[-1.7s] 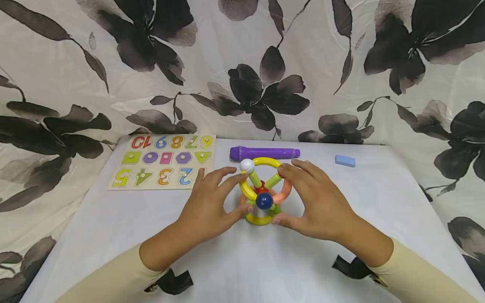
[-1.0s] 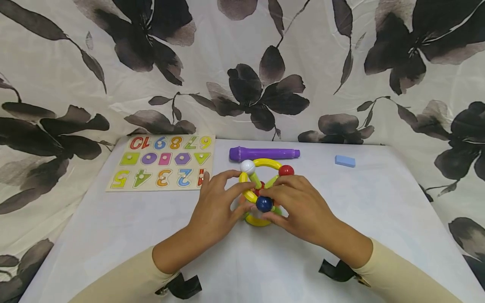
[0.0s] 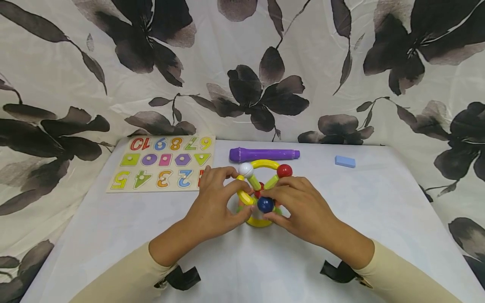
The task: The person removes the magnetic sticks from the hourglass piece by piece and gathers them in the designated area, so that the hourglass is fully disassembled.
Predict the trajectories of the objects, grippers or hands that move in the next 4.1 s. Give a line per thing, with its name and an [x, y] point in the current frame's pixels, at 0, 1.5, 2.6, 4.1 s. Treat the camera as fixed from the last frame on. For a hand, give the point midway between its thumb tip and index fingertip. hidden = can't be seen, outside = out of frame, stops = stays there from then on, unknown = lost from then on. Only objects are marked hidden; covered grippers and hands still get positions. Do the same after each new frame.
yellow curved magnetic stick: [243, 194] [196, 211] [182, 217] hidden
left hand: [244, 200] [194, 212] [179, 216] [241, 179]
right hand: [255, 206] [256, 208] [257, 208] [267, 206]

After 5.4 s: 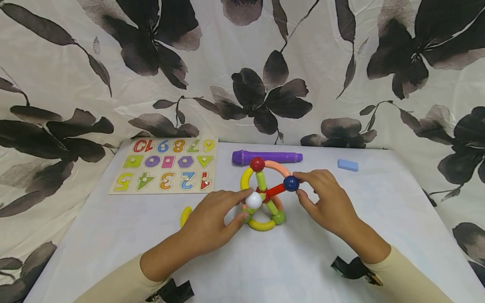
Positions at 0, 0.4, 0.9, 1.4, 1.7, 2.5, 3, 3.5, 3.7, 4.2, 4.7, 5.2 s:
dark blue magnetic ball: [291, 183] [289, 178] [287, 175] [287, 176] [288, 176] [290, 177] [296, 174] [310, 167] [311, 165] [306, 167] [305, 169] [304, 171]
left hand: [245, 202] [248, 209] [246, 200] [253, 174] [255, 175] [255, 175] [256, 172] [253, 165] [252, 165] [251, 165] stops
right hand: [288, 184] [287, 178] [281, 177] [276, 176] [276, 176] [278, 178] [284, 174] [301, 165] [303, 166] [296, 165] stops

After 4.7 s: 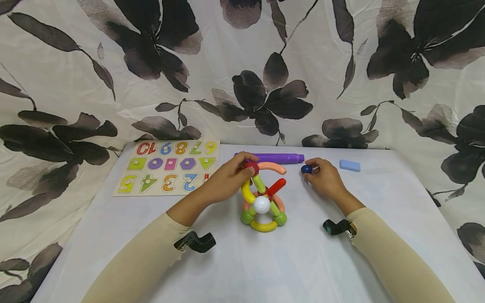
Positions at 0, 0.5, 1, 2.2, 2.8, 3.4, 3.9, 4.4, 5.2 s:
short red magnetic stick: [277, 186] [277, 186] [277, 186] [277, 187] [281, 188] [309, 186] [317, 198] [317, 206] [317, 206]
right hand: [297, 169] [297, 169] [285, 173] [270, 188] [273, 189] [300, 188] [308, 199] [308, 207] [294, 201]

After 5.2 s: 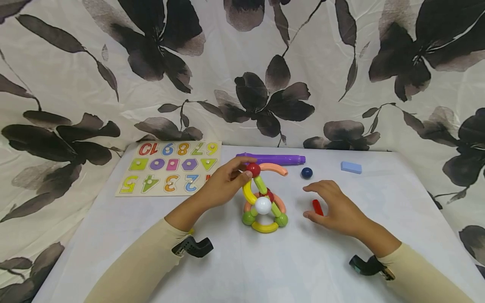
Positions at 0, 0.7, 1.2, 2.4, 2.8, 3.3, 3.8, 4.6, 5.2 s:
pink curved magnetic stick: [274, 167] [274, 167] [274, 167] [274, 167] [271, 166] [266, 166] [261, 167] [256, 169] [256, 169]
white magnetic ball: [264, 205] [263, 205] [265, 206] [267, 206] [273, 202] [280, 200] [287, 196] [292, 191] [293, 191]
left hand: [248, 167] [248, 168] [248, 168] [248, 169] [248, 170] [247, 174] [248, 179] [243, 185] [245, 181]
right hand: [296, 202] [255, 208] [256, 207] [256, 207] [261, 201] [267, 196] [279, 190] [287, 186] [286, 186]

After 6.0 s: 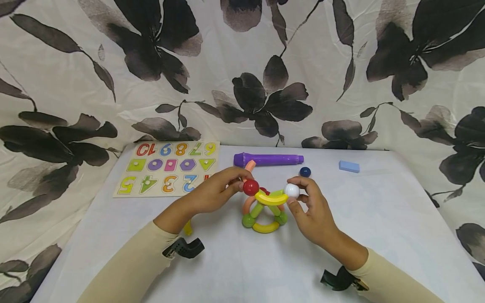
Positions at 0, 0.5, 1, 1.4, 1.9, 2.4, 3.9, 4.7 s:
pink curved magnetic stick: [249, 167] [244, 170] [220, 196] [217, 216] [207, 220] [195, 221] stops
left hand: [242, 183] [238, 187] [218, 208] [213, 225] [204, 216] [193, 216] [259, 201] [254, 186]

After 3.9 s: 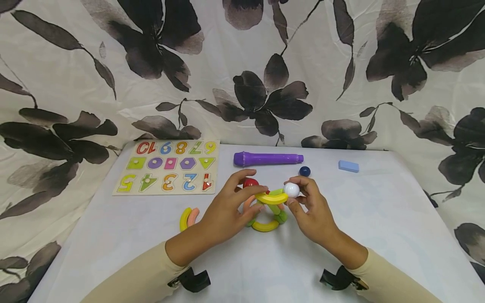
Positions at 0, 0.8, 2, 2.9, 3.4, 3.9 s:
white magnetic ball: [292, 189] [289, 189] [290, 189] [294, 188] [308, 177] [327, 169]
left hand: [259, 199] [254, 184] [259, 186] [258, 184] [256, 179] [252, 180]
right hand: [281, 189] [279, 189] [278, 190] [281, 188] [296, 176] [315, 167]

